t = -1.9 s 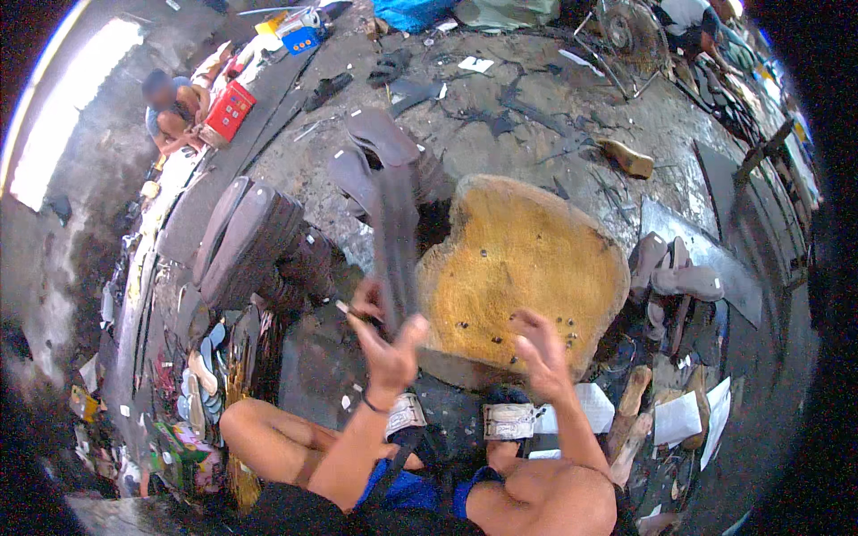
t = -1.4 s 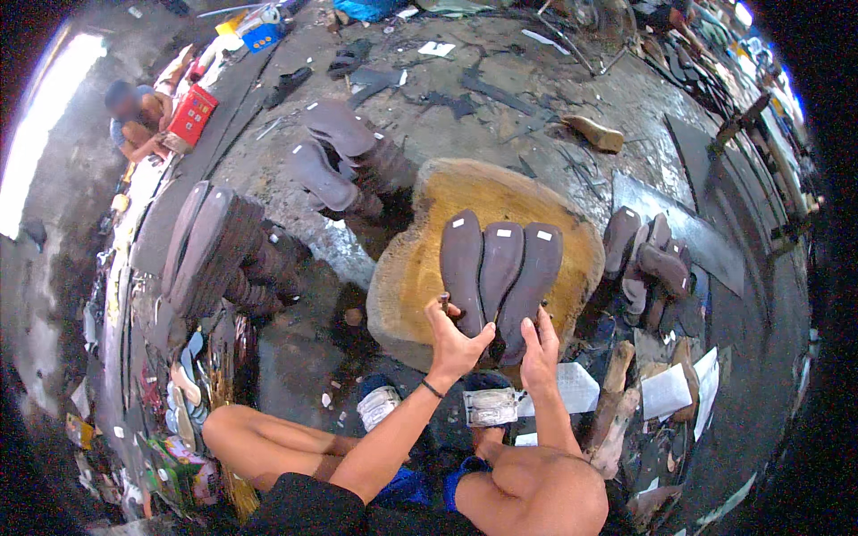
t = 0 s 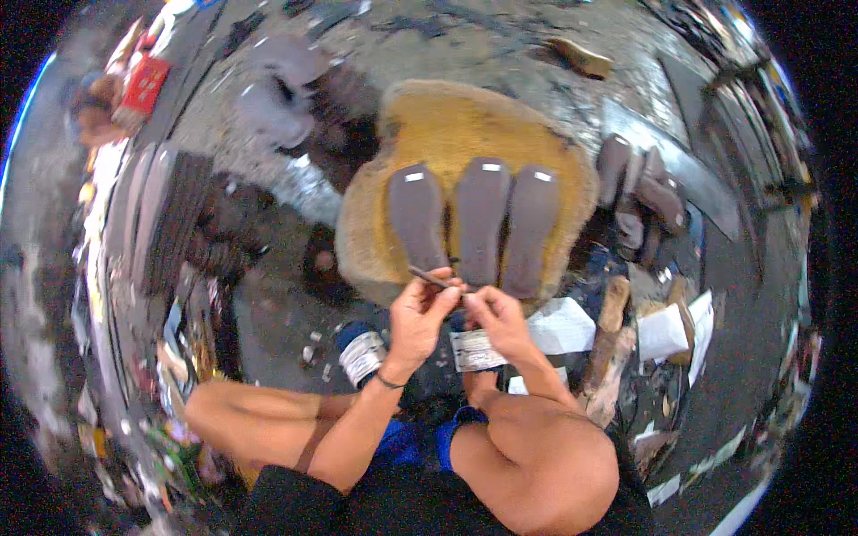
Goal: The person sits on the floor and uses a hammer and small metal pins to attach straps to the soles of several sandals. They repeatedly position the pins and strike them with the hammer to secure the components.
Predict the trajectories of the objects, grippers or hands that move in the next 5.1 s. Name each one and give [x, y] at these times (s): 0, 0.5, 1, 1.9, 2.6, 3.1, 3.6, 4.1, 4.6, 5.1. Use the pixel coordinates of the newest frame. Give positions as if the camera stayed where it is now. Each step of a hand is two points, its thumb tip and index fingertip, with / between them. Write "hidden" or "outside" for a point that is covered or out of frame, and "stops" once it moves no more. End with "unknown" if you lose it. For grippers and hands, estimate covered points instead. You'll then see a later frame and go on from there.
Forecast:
thin metal hole punch: [436, 280] [309, 258] [322, 225] [423, 186] [459, 246] [474, 166] [499, 201] [525, 240] [527, 175] [518, 211]
thick wooden club: [607, 328] [607, 327] [616, 328] [606, 226] [511, 210] [574, 214] [521, 204] [588, 226] [632, 231] [564, 224]
left hand: [454, 292]/[450, 273] [316, 258]/[311, 256] [330, 220]/[325, 211] [426, 195]/[417, 191] [469, 244]/[469, 236] [484, 163]/[481, 163] [489, 195]/[484, 188] [533, 238]/[532, 230] [537, 178]/[532, 175] [536, 200]/[531, 190]
right hand: [470, 302]/[468, 309] [590, 347]/[607, 341] [599, 353]/[602, 350] [494, 275]/[499, 248] [493, 257]/[490, 255] [536, 279]/[551, 269] [511, 276]/[522, 259] [553, 264]/[547, 261] [580, 291]/[584, 286] [529, 285]/[532, 272]

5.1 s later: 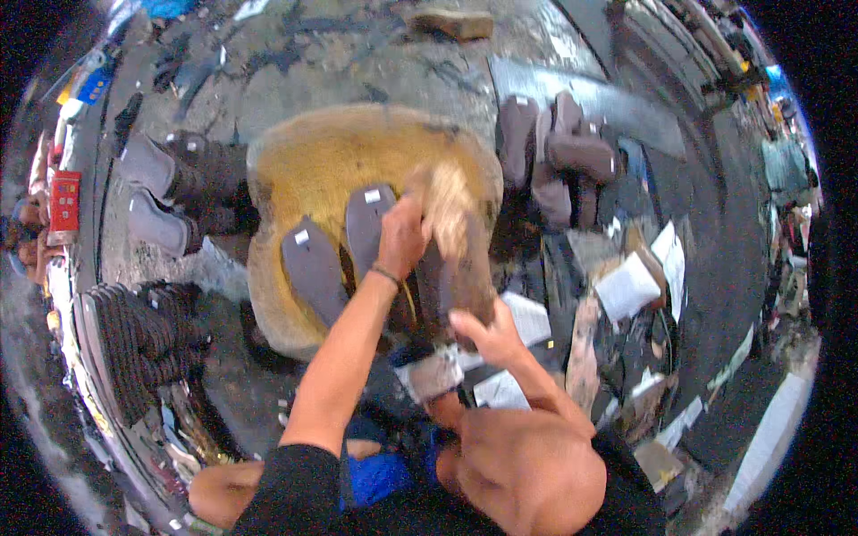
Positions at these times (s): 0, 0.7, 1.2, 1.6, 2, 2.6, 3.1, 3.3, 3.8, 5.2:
thin metal hole punch: [420, 231] [420, 296] [433, 260] [453, 258] [441, 327] [417, 261] [390, 266] [417, 325] [376, 271] [352, 269]
thick wooden club: [459, 248] [525, 299] [661, 317] [535, 290] [501, 302] [670, 332] [473, 306] [479, 307] [500, 303] [457, 291]
left hand: [438, 210]/[429, 200] [429, 291]/[430, 280] [452, 268]/[445, 259] [456, 273]/[446, 269] [445, 325]/[443, 311] [430, 272]/[422, 260] [412, 266]/[409, 272] [421, 315]/[421, 313] [389, 269]/[383, 262] [366, 273]/[364, 271]
right hand: [452, 308]/[456, 289] [496, 342]/[498, 335] [572, 390]/[587, 341] [505, 358]/[505, 344] [483, 341]/[477, 331] [606, 398]/[607, 322] [475, 348]/[469, 349] [471, 347]/[460, 342] [480, 353]/[484, 340] [454, 352]/[459, 335]

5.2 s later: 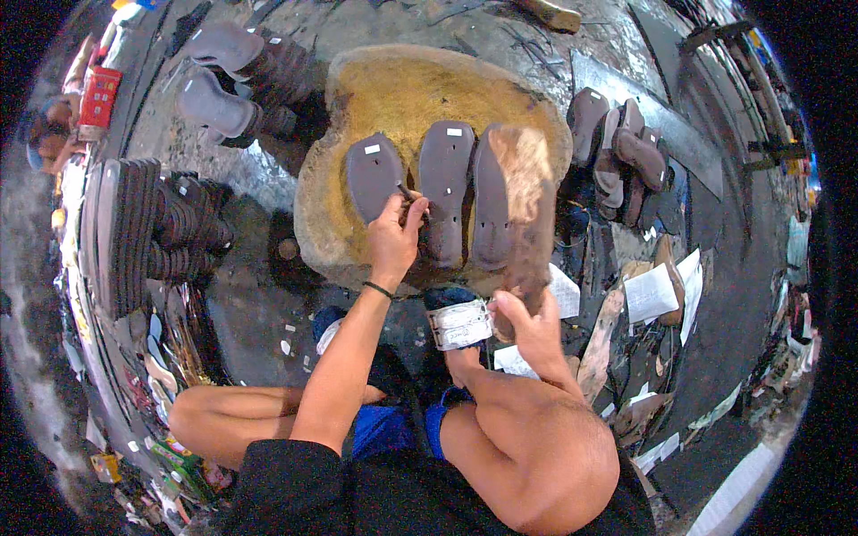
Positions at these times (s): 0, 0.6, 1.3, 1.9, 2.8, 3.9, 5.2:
thin metal hole punch: [408, 196] [412, 206] [371, 218] [404, 235] [358, 228] [319, 253] [310, 270]
thick wooden club: [524, 228] [475, 246] [497, 234] [451, 257] [468, 230] [582, 285] [582, 285]
brown sandal sole: [213, 105] [213, 105] [213, 105] [213, 105] [213, 105] [213, 105] [345, 185]
left hand: [422, 202]/[418, 201] [421, 197]/[413, 204] [384, 216]/[381, 212] [402, 217]/[396, 214] [367, 224]/[369, 221] [313, 238]/[328, 232] [359, 274]/[334, 255]
right hand: [502, 293]/[506, 280] [477, 292]/[471, 294] [483, 295]/[485, 289] [466, 318]/[467, 298] [462, 303]/[471, 289] [505, 285]/[532, 245] [522, 218]/[557, 174]

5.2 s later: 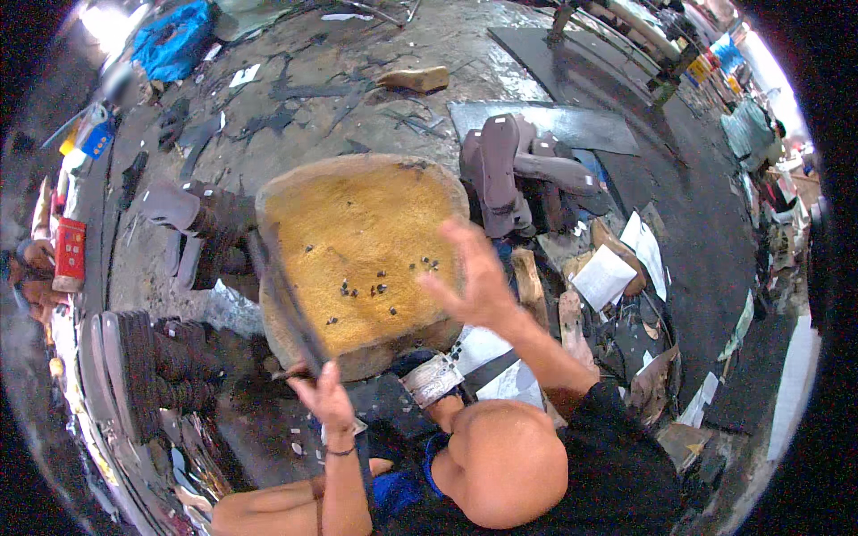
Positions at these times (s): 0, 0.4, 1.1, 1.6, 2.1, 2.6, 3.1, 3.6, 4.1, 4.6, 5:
thin metal hole punch: [290, 373] [330, 354] [335, 358] [265, 363] [292, 273] [311, 268] [288, 272] [345, 244] [365, 234] [352, 255] [371, 299]
thick wooden club: [530, 288] [530, 288] [530, 288] [550, 296] [480, 271] [512, 258] [357, 280] [459, 253] [585, 261] [429, 264] [482, 297]
brown sandal sole: [284, 306] [322, 309] [328, 305] stops
brown sandal sole: [292, 300] [388, 271] [384, 279] stops
left hand: [328, 365]/[305, 356] [371, 348]/[328, 344] [336, 355]/[331, 346] [267, 360]/[261, 361] [299, 269]/[297, 264] [325, 265]/[319, 264] [300, 267]/[304, 273] [349, 241]/[349, 238] [378, 238]/[373, 236] [365, 249]/[371, 260] [379, 295]/[382, 293]
right hand: [432, 276]/[448, 229] [408, 328]/[409, 290] [410, 345]/[411, 353] [544, 329]/[564, 309] [470, 330]/[485, 306] [426, 292]/[413, 251] [364, 313]/[368, 312] [441, 298]/[449, 293] [466, 291]/[473, 242] [425, 310]/[425, 307] [472, 349]/[476, 342]

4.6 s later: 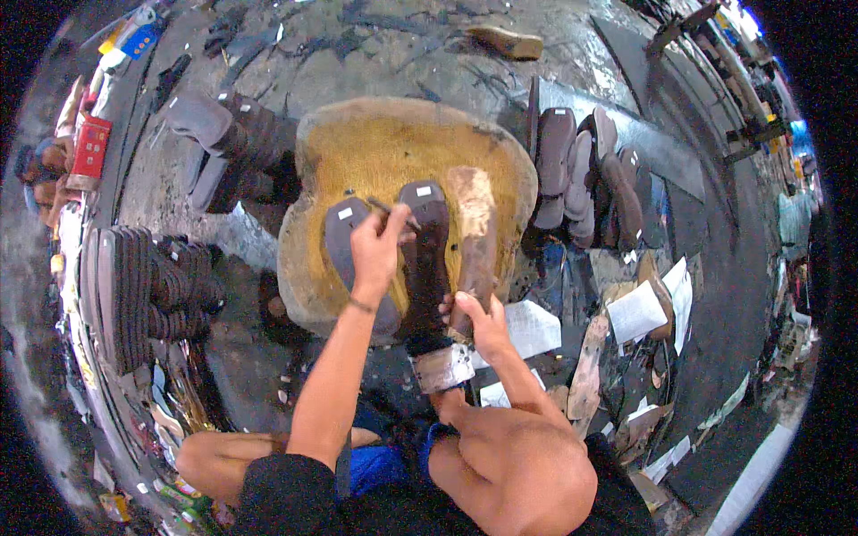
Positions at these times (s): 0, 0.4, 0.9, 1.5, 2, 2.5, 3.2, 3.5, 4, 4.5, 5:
thin metal hole punch: [393, 214] [401, 268] [428, 260] [379, 249] [400, 253] [414, 271] [360, 282] [363, 279] [334, 279] [332, 291] [347, 286]
thick wooden club: [475, 248] [519, 302] [662, 322] [543, 288] [562, 263] [462, 299] [478, 290] [615, 309] [448, 276] [436, 283] [574, 374]
left hand: [409, 213]/[411, 225] [411, 266]/[414, 263] [439, 268]/[433, 260] [391, 249]/[394, 246] [413, 267]/[409, 263] [414, 270]/[406, 269] [365, 281]/[365, 277] [377, 287]/[371, 281] [341, 271]/[350, 281] [335, 287]/[340, 283] [360, 293]/[354, 288]
right hand: [457, 296]/[456, 291] [492, 351]/[497, 343] [578, 372]/[591, 311] [518, 345]/[519, 335] [526, 357]/[528, 324] [469, 341]/[471, 346] [465, 348]/[468, 337] [520, 360]/[511, 303] [443, 325]/[442, 321] [434, 342]/[443, 333] [521, 412]/[525, 326]

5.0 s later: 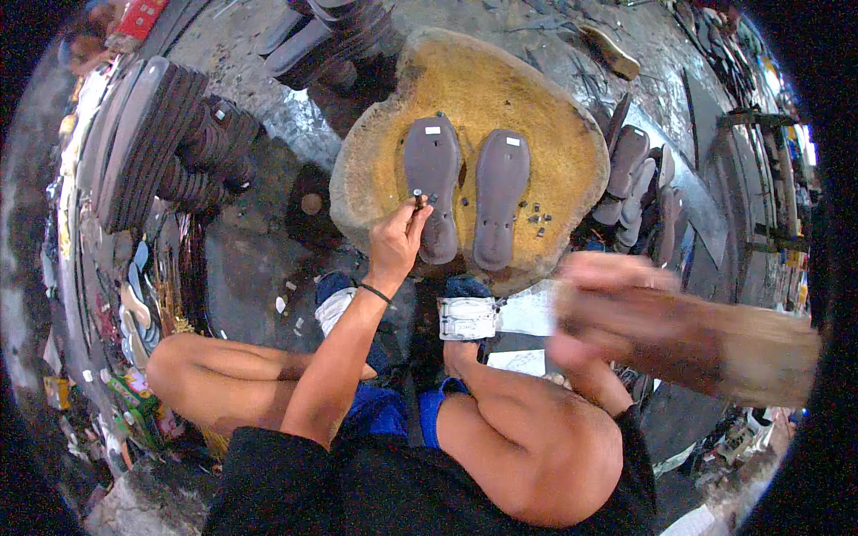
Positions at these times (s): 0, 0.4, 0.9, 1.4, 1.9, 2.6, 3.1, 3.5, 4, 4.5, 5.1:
thin metal hole punch: [418, 200] [408, 183] [328, 41] hidden hidden [414, 218] [461, 252] [314, 191] [294, 185] [388, 125] [422, 132]
thick wooden club: [684, 338] [589, 278] [604, 327] [604, 327] [604, 327] [604, 327] [604, 327] [604, 327] [600, 332] [557, 241] [480, 158]
brown sandal sole: [500, 197] [500, 197] [510, 185] [539, 187] [662, 209] stops
brown sandal sole: hidden hidden hidden hidden [431, 45] [415, 170] [424, 182] stops
brown sandal sole: hidden hidden hidden hidden [440, 50] [483, 188] stops
brown sandal sole: outside outside outside outside [458, 50] [534, 194] stops
left hand: [429, 212]/[423, 205] [418, 175]/[420, 183] [380, 39]/[352, 43] [355, 4]/outside [465, 107]/[420, 74] [417, 224]/[406, 217] [472, 260]/[470, 239] [329, 190]/[322, 185] [305, 183]/[301, 178] [400, 124]/[396, 122] [422, 146]/[417, 132]
right hand: [645, 359]/[666, 281] [547, 321]/[558, 316] [487, 254]/[517, 213] [535, 265]/[573, 230] [534, 244]/[556, 204] [499, 248]/[544, 223] [479, 270]/[469, 278] [563, 300]/[564, 301] [580, 345]/[585, 346] [519, 297]/[525, 291] [457, 233]/[481, 207]

